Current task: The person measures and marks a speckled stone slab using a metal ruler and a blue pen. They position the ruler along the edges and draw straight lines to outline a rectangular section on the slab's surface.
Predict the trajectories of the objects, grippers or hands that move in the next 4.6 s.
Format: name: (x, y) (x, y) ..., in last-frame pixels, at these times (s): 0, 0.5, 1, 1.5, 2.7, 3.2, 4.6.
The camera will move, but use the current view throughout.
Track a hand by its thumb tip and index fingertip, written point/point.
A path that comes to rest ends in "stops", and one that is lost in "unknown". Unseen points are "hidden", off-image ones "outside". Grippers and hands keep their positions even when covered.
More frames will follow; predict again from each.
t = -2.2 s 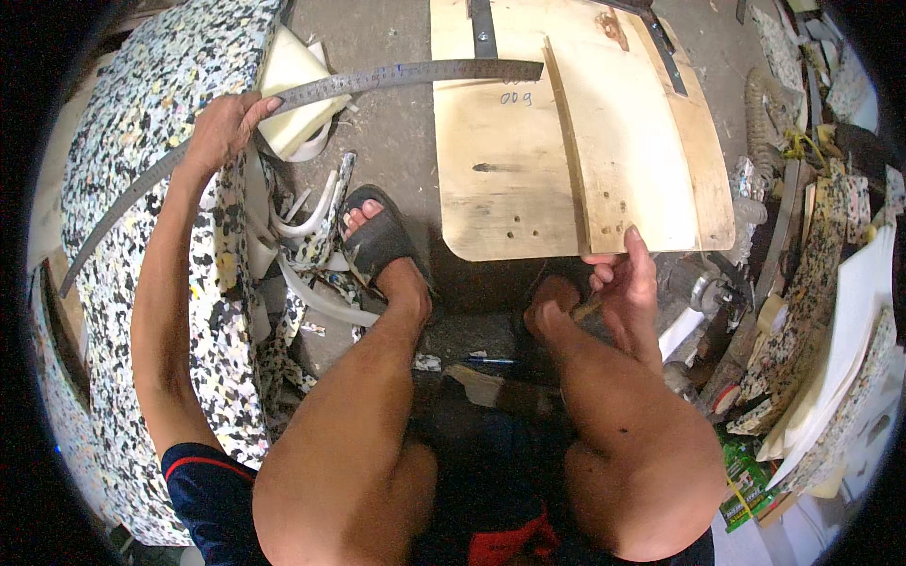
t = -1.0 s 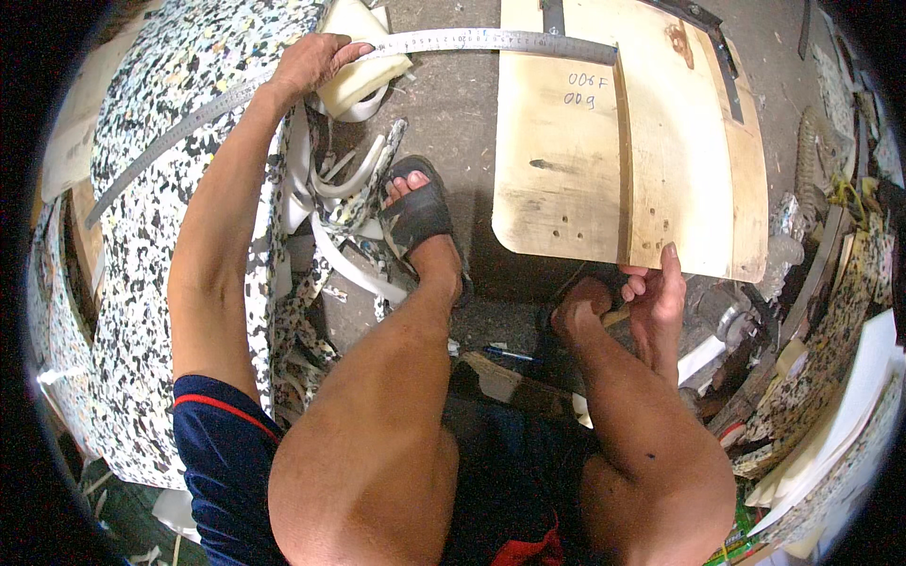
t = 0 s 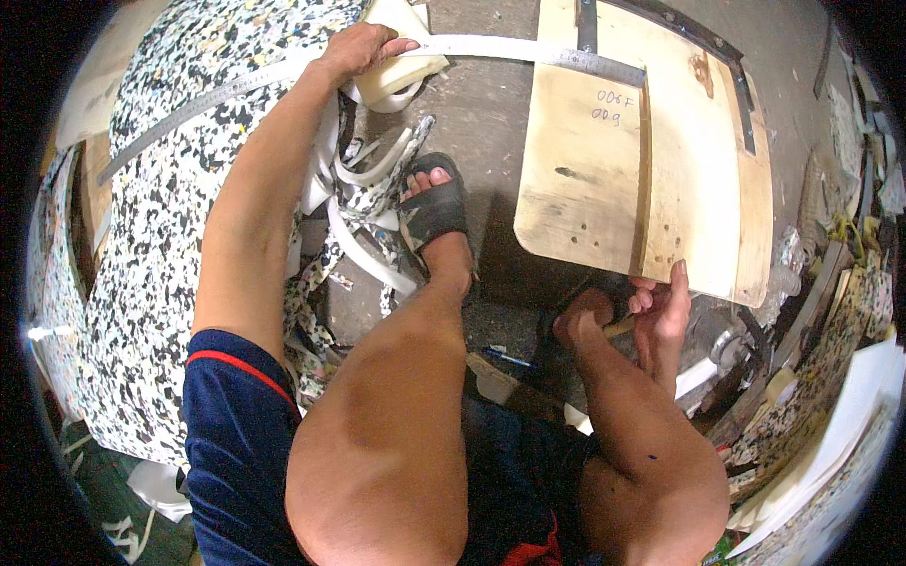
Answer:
long metal ruler: (403, 47) (386, 34) (348, 136) (362, 137) (346, 120) (334, 30) (122, 64)
plywood seat panel with metal bracket: (648, 153) (663, 152) (682, 156) (664, 161) (664, 155) (673, 155) outside
left hand: (414, 46)/(391, 47) (378, 33)/(361, 40) (316, 135)/(282, 148) (350, 140)/(310, 148) (288, 125)/(257, 144) (239, 68)/(215, 98) unknown
right hand: (685, 260)/(656, 257) (696, 261)/(667, 264) (728, 254)/(694, 239) (717, 253)/(686, 246) (654, 255)/(633, 264) (667, 246)/(671, 225) (791, 128)/(785, 79)

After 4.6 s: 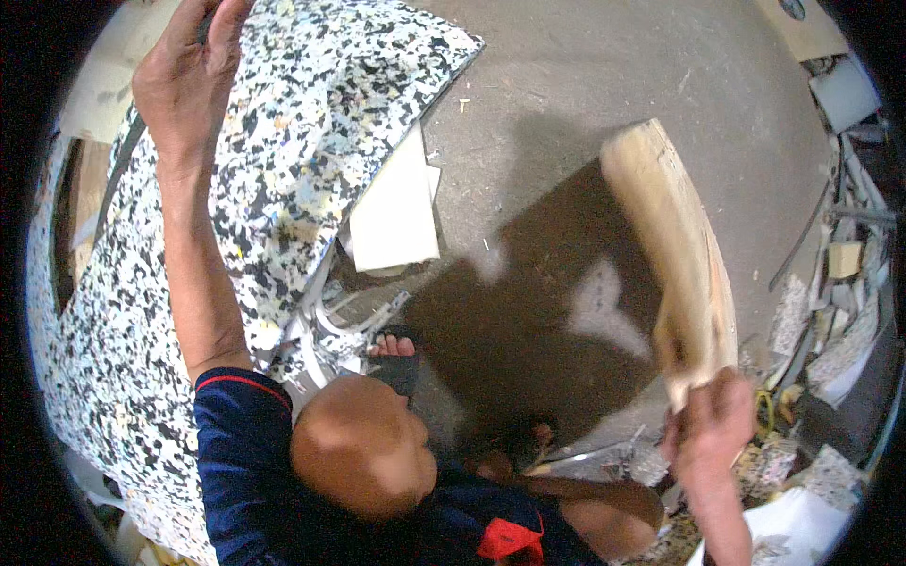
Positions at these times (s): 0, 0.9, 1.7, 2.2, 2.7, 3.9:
long metal ruler: (130, 141) (449, 150) (458, 205) (578, 267) (609, 301) (609, 301)
plywood seat panel with metal bracket: (679, 262) (602, 311) stops
large speckled foam slab: (255, 198) (255, 198) (255, 198) (201, 235) (185, 224) (476, 186)
left hand: outside/(225, 5) (673, 233)/(678, 219) (293, 343)/(341, 318) (177, 447)/(179, 430) (112, 424)/(94, 413) (416, 327)/(433, 311)
right hand: (686, 419)/(702, 390) (723, 401)/(724, 380) (666, 300)/(667, 255) (718, 284)/(690, 292) (688, 251)/(698, 246) (609, 374)/(596, 359)

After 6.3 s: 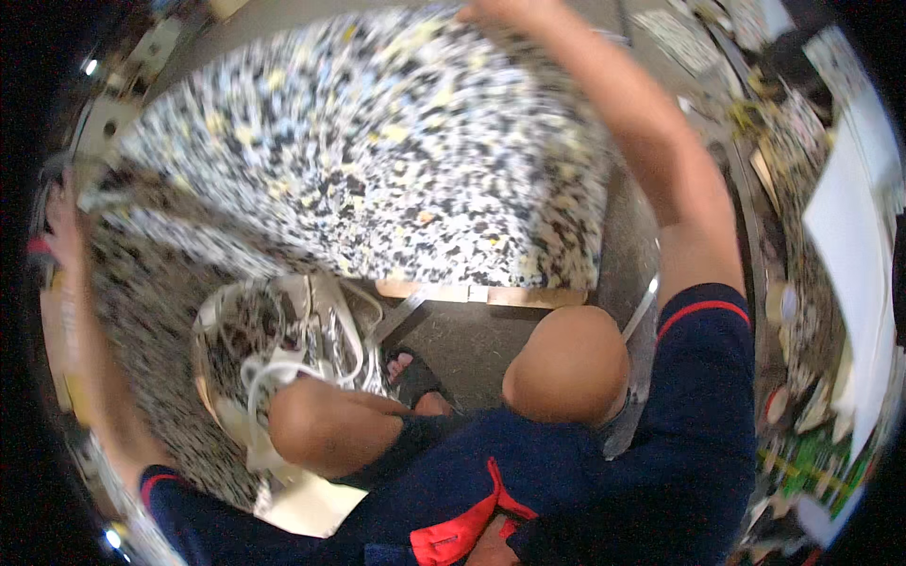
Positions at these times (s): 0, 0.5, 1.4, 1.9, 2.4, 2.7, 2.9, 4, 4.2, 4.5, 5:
long metal ruler: (406, 307) (406, 307) (441, 275) (497, 277) (572, 250) (603, 235) (617, 228) (390, 153) (406, 155) (434, 157) (445, 156)
large speckled foam slab: (382, 170) (417, 170) (408, 169) (408, 176) (412, 173) (414, 190) (413, 193) (427, 208) stops
long knife with wooden handle: (641, 308) (641, 308) (641, 308) (641, 308) (641, 308) (641, 308) (641, 308) (641, 308) (641, 308) (637, 333) (640, 335)
left hand: (103, 196)/(94, 155) (384, 277)/(385, 221) (375, 250)/(374, 217) (378, 259)/(391, 227) (398, 258)/(407, 224) (389, 286)/(405, 260) (395, 291)/(411, 267) (262, 168)/(253, 169) (290, 164)/(282, 154) (409, 144)/(410, 124) (435, 154)/(435, 133)
right hand: (479, 8)/outside (473, 307)/(474, 307) (456, 277)/(460, 259) (499, 272)/(507, 257) (557, 255)/(564, 250) (584, 254)/(591, 245) (604, 252)/(611, 235) (647, 406)/(647, 412) (605, 418)/(613, 428) (587, 387)/(606, 392) (623, 392)/(639, 391)

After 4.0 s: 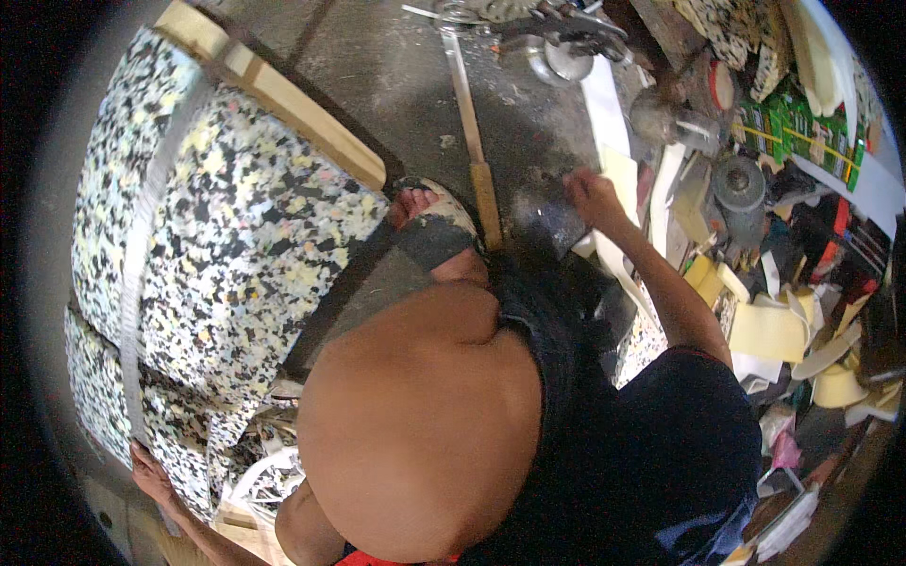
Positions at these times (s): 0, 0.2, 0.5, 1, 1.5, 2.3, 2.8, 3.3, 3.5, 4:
long metal ruler: (136, 269) (142, 251) (138, 258) (140, 246) (146, 238) (151, 255) (151, 255) (157, 241) (131, 255) (124, 240)
blue pen: hidden hidden hidden hidden hidden (200, 235) (343, 22) (195, 110) (184, 129) (134, 150)
blue pen cap: hidden hidden hidden hidden hidden (203, 289) (225, 311) (136, 307) (106, 348) (101, 282)
long knife with wooden handle: (474, 149) (474, 149) (473, 149) (483, 129) (449, 70) stops
left hand: (132, 439)/(132, 438) (128, 405)/(120, 404) (119, 289)/(102, 275) (134, 259)/(117, 241) (152, 238)/(128, 221) (224, 276)/(214, 297) (233, 324)/(234, 346) (142, 285)/(140, 317) (111, 315)/(115, 352) (107, 257)/(105, 285)
right hand: (562, 181)/(568, 184) (531, 225)/(548, 221) (483, 217)/(506, 199) (524, 193)/(540, 176) (494, 294)/(520, 283) (190, 245)/(196, 250) (330, 34)/(331, 47) (196, 129)/(176, 114) (177, 144)/(155, 128) (143, 152)/(124, 150)

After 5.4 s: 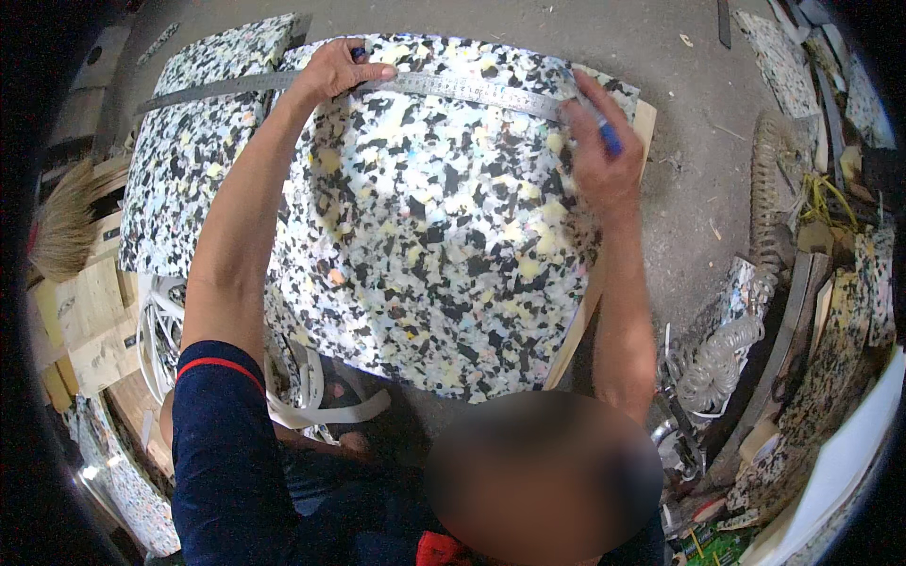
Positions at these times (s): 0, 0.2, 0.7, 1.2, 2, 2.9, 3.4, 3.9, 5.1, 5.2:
blue pen: (600, 125) (596, 67) (587, 75) (592, 77) (583, 86) (582, 82) (581, 83) (578, 84) (575, 86) (570, 87)
blue pen cap: (358, 54) (361, 52) (362, 55) (357, 55) (353, 61) (353, 61) (358, 64) (357, 64) (354, 72) (356, 73)
left hand: (395, 76)/(353, 71) (399, 75)/(356, 70) (399, 79)/(357, 75) (399, 78)/(354, 74) (390, 80)/(350, 79) (388, 80)/(346, 80) (395, 84)/(353, 80) (396, 84)/(354, 82) (393, 88)/(350, 90) (395, 88)/(351, 89)
right hand: (571, 110)/(570, 85) (559, 71)/(555, 68) (552, 77)/(555, 79) (556, 76)/(558, 76) (552, 83)/(555, 84) (543, 84)/(545, 85) (549, 82)/(551, 84) (546, 85)/(548, 86) stops

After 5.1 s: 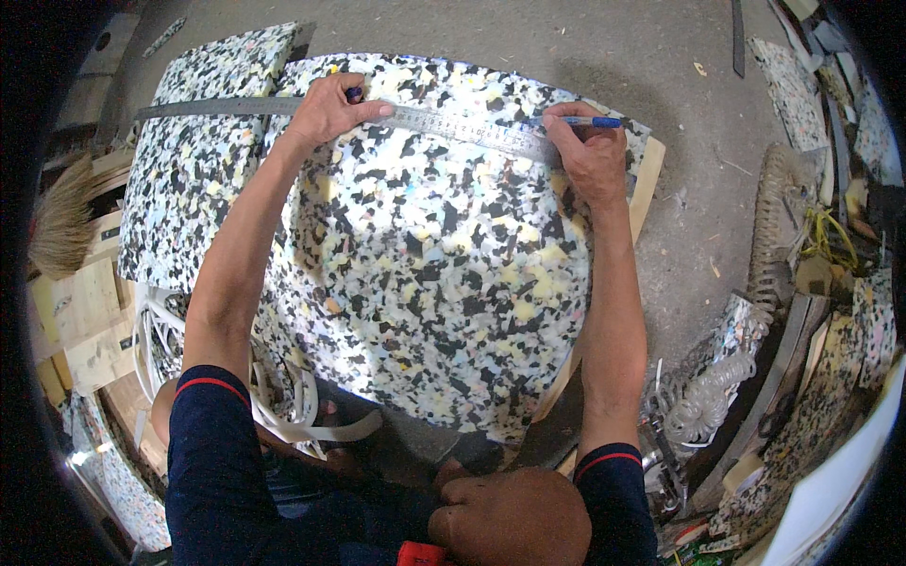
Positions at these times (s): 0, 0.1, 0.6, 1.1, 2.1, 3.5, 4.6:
long metal ruler: (371, 112) (369, 110) (365, 126) (357, 329) (338, 344) (330, 332) (333, 367)
blue pen: (580, 122) (574, 123) (661, 170) (596, 420) (551, 438) (494, 386) (486, 393)
blue pen cap: (353, 93) (354, 95) (332, 93) (294, 306) (314, 313) (312, 313) (309, 348)
left hand: (392, 112)/(348, 111) (394, 112)/(350, 111) (370, 128)/(334, 105) (331, 328)/(291, 306) (343, 337)/(312, 314) (341, 339)/(311, 313) (337, 372)/(310, 347)
right hand: (549, 119)/(548, 122) (549, 121)/(548, 123) (635, 154)/(632, 139) (587, 401)/(602, 386) (543, 426)/(559, 410) (468, 387)/(472, 376) (462, 394)/(465, 384)

